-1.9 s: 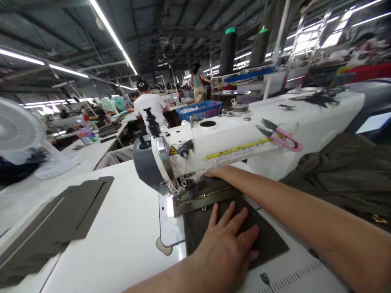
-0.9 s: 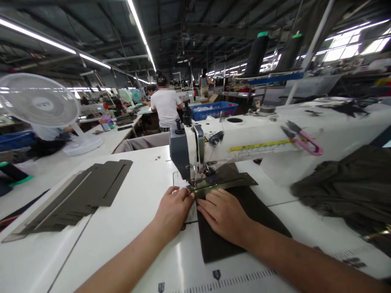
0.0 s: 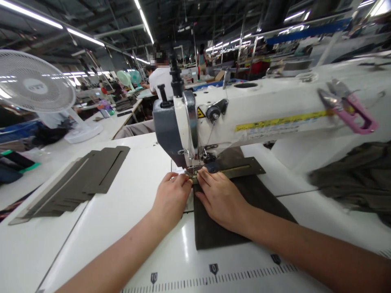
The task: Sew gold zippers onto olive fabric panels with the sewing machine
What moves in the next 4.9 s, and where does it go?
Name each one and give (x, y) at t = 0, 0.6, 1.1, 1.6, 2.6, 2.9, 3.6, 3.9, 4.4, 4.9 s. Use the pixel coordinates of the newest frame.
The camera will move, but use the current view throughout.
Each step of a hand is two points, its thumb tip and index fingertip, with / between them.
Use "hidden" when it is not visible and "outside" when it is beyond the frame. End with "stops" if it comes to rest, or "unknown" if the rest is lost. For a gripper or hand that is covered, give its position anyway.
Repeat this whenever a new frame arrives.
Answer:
olive fabric panel with gold zipper and slotted trim: (232, 195) (233, 193) (227, 193) (228, 195) (204, 232) (210, 235) (239, 201) (227, 219) (229, 225) (228, 227)
left hand: (189, 188)/(191, 186) (187, 185)/(190, 186) (185, 183)/(189, 184) (185, 182)/(190, 183) (192, 204)/(203, 200) (197, 200)/(204, 197) (192, 185)/(192, 187) (190, 222)/(198, 219) (189, 207)/(196, 203) (190, 211)/(195, 205)
right hand: (199, 191)/(196, 177) (200, 187)/(194, 177) (199, 178)/(195, 182) (200, 178)/(197, 181) (219, 230)/(217, 242) (232, 206)/(234, 226) (194, 221)/(196, 209) (220, 173)/(216, 163) (232, 160)/(229, 167) (245, 161)/(252, 168)

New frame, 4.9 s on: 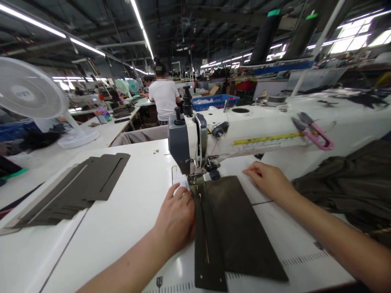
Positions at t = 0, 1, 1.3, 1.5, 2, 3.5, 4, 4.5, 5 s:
olive fabric panel with gold zipper and slotted trim: (227, 228) (227, 227) (227, 229) (227, 229) (224, 229) (225, 211) (223, 198) (220, 190) (220, 191)
left hand: (193, 215)/(196, 209) (189, 201)/(199, 195) (193, 202)/(201, 196) (192, 201)/(201, 197) (189, 201)/(199, 198) (195, 218)/(200, 216) (194, 207)/(201, 204) (192, 197)/(197, 196) (187, 205)/(197, 198)
right hand: (240, 169)/(246, 175) (204, 197)/(195, 187) (203, 196)/(196, 185) (204, 196)/(196, 185) (203, 198)/(196, 186) (221, 244)/(199, 231) (218, 225)/(197, 216) (205, 215)/(198, 208) (199, 180)/(201, 181)

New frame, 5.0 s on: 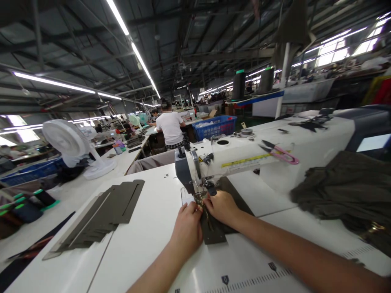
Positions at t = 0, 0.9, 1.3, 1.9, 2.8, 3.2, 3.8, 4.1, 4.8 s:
olive fabric panel with gold zipper and slotted trim: (225, 208) (224, 207) (225, 206) (221, 197) (222, 197) (220, 194) (218, 192) stops
left hand: (197, 222)/(206, 215) (200, 227)/(209, 218) (203, 231)/(212, 222) (200, 223)/(206, 211) (203, 218)/(208, 216) (200, 209)/(204, 210) (200, 208)/(203, 211) stops
right hand: (206, 198)/(208, 200) (210, 235)/(204, 216) (218, 239)/(206, 219) (209, 215)/(205, 213) (212, 219)/(204, 215) (209, 209)/(202, 206) (207, 208)/(201, 205) (207, 207)/(200, 204) (206, 206)/(202, 208)

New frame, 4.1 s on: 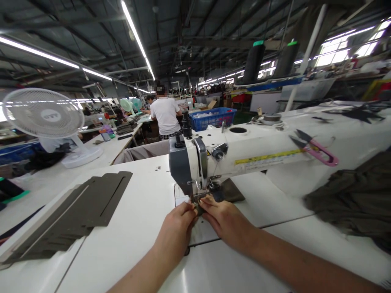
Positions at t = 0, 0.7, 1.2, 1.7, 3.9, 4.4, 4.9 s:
olive fabric panel with gold zipper and slotted trim: (219, 192) (219, 192) (219, 193) (221, 195) (235, 219) (238, 220) (240, 230)
left hand: (195, 214)/(201, 217) (193, 214)/(197, 215) (194, 214)/(197, 217) (194, 213)/(197, 214) outside/(279, 268) (285, 272)/(289, 244) (195, 220)/(198, 213)
right hand: (205, 212)/(197, 207) (204, 210)/(198, 212) (202, 209)/(197, 212) (204, 214)/(206, 212) unknown

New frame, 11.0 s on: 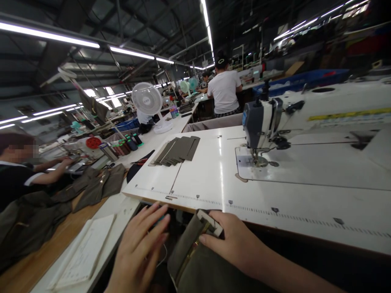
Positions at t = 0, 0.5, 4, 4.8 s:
olive fabric panel with gold zipper and slotted trim: (205, 260) (207, 270) hidden hidden
left hand: (160, 238)/(170, 219) (193, 230)/(195, 237) unknown
right hand: (205, 238)/(207, 237) (205, 237)/(210, 247) unknown

